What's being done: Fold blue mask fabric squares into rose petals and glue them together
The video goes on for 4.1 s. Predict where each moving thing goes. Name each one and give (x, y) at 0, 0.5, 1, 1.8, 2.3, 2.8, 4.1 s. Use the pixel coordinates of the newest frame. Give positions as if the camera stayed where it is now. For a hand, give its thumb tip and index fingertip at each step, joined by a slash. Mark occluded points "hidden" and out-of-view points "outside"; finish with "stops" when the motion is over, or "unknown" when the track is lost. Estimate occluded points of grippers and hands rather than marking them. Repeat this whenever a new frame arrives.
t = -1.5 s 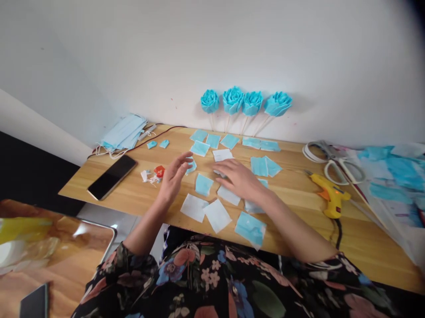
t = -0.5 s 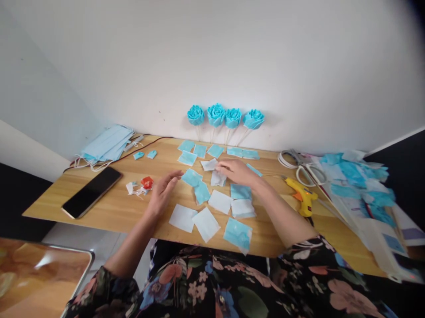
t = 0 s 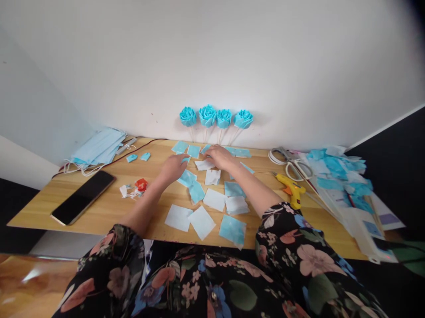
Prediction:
blue and white mask fabric square: (205, 164) (202, 164) (202, 171) (254, 173) (248, 175) (210, 173) (232, 165)
left hand: (186, 162)/(190, 157) (190, 159)/(192, 152) (198, 168)/(199, 155) (193, 161)/(196, 154) (192, 161)/(196, 156) (200, 171)/(206, 169) (142, 151)/(145, 152)
right hand: (207, 159)/(204, 159) (213, 158)/(210, 160) (219, 163)/(213, 154) (259, 170)/(258, 169) (254, 172)/(246, 165) (214, 169)/(207, 158) (237, 161)/(236, 156)

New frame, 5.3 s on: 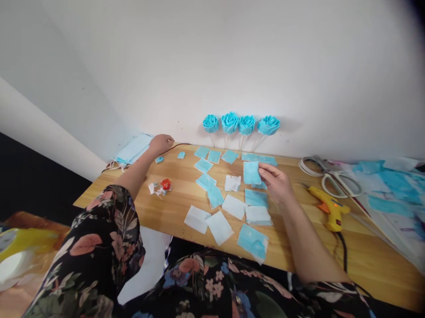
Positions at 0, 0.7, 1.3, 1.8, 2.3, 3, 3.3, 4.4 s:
blue and white mask fabric square: (252, 173) (252, 173) (252, 173) (252, 172) (252, 172) (246, 176) (240, 176) (237, 178)
small folded blue petal: (159, 160) (159, 160) (177, 164) stops
left hand: (172, 143)/(173, 143) (164, 157)/(163, 156) (171, 151)/(167, 153) (176, 156)/(173, 158) (176, 159)/(173, 159) (241, 173)/(240, 167) (240, 176)/(236, 166) (233, 171)/(228, 154)
right hand: (257, 169)/(256, 165) (257, 169)/(257, 164) (257, 170)/(256, 165) (258, 169)/(256, 164) (257, 169)/(256, 164) (253, 173)/(247, 166) (251, 174)/(245, 168) (246, 176)/(241, 170)

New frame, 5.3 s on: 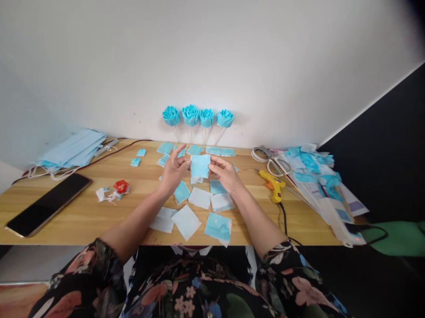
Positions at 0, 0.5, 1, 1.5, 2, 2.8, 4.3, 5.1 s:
left hand: (192, 160)/(188, 146) (205, 178)/(204, 164) (191, 159)/(189, 161) (200, 167)/(196, 166) (202, 170)/(197, 174) (196, 162)/(199, 165) (198, 166)/(199, 169) (194, 164)/(192, 159)
right hand: (208, 165)/(205, 158) (210, 162)/(210, 157) (214, 157)/(211, 150) (206, 166)/(203, 156) (211, 164)/(207, 151) (205, 168)/(203, 168) (206, 165)/(206, 149) (207, 166)/(204, 160)

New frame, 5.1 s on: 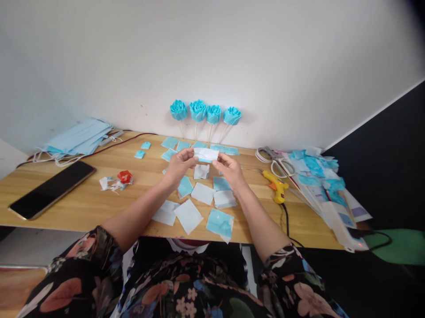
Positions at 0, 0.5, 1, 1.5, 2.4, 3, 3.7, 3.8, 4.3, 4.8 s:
left hand: (200, 158)/(197, 153) (206, 160)/(207, 160) (202, 158)/(201, 165) (200, 154)/(200, 161) (201, 157)/(199, 162) (201, 158)/(198, 163) (201, 158)/(195, 167) (201, 157)/(195, 168) (203, 160)/(197, 169) (203, 161)/(198, 171)
right hand: (212, 161)/(210, 156) (211, 160)/(209, 158) (213, 159)/(208, 154) (209, 162)/(208, 156) (210, 160)/(209, 153) (210, 163)/(202, 163) (205, 166)/(201, 168) (205, 165)/(201, 169) (207, 163)/(207, 163) (208, 163)/(209, 163)

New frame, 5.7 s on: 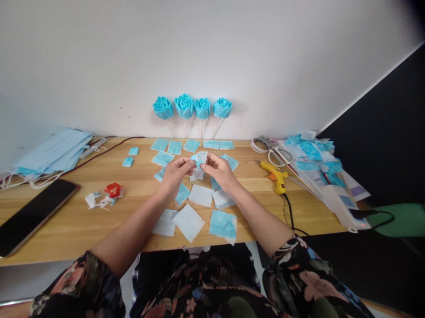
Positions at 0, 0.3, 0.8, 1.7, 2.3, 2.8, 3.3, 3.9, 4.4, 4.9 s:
blue and white mask fabric square: (199, 159) (200, 160) (199, 157) (206, 171) (205, 169) (204, 169) (202, 171) (203, 170) (199, 167) (201, 166)
left hand: (197, 160)/(194, 166) (197, 160)/(194, 166) (198, 161)/(194, 169) (203, 172)/(198, 177) (203, 171)/(197, 177) (205, 169)/(199, 175) (200, 166)/(198, 174) (204, 165)/(199, 174) (198, 162)/(195, 169) (198, 163)/(194, 170)
right hand: (199, 166)/(196, 157) (201, 163)/(198, 158) (201, 163)/(198, 158) (204, 161)/(204, 162) (202, 165)/(202, 163) (205, 164)/(203, 162) (209, 167)/(204, 168) (209, 166)/(204, 167) (209, 155)/(201, 154) (202, 167)/(204, 168)

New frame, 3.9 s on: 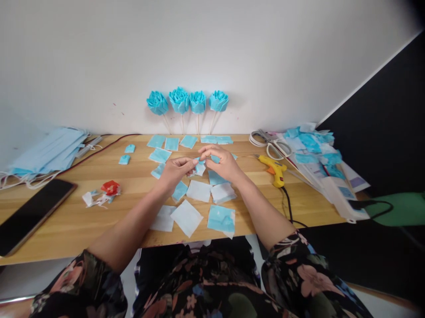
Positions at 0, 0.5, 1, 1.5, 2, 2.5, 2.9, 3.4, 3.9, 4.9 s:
blue and white mask fabric square: (200, 165) (196, 162) (197, 161) (197, 161) (190, 153) (190, 153) (193, 152) (194, 154) (196, 154) (195, 150)
left hand: (201, 160)/(196, 169) (195, 157)/(192, 164) (195, 158)/(191, 166) (193, 156)/(191, 164) (188, 152)/(187, 159) (190, 154)/(189, 160) (191, 155)/(192, 162) (193, 156)/(193, 163) (193, 156)/(193, 164) (196, 156)/(192, 157)
right hand: (206, 161)/(201, 163) (206, 149)/(198, 150) (199, 162)/(201, 163) (205, 153)/(200, 153) (186, 167)/(191, 161) (196, 158)/(195, 159) (200, 156)/(198, 157) (199, 156)/(200, 158) (198, 156)/(198, 147) (198, 157)/(195, 150)

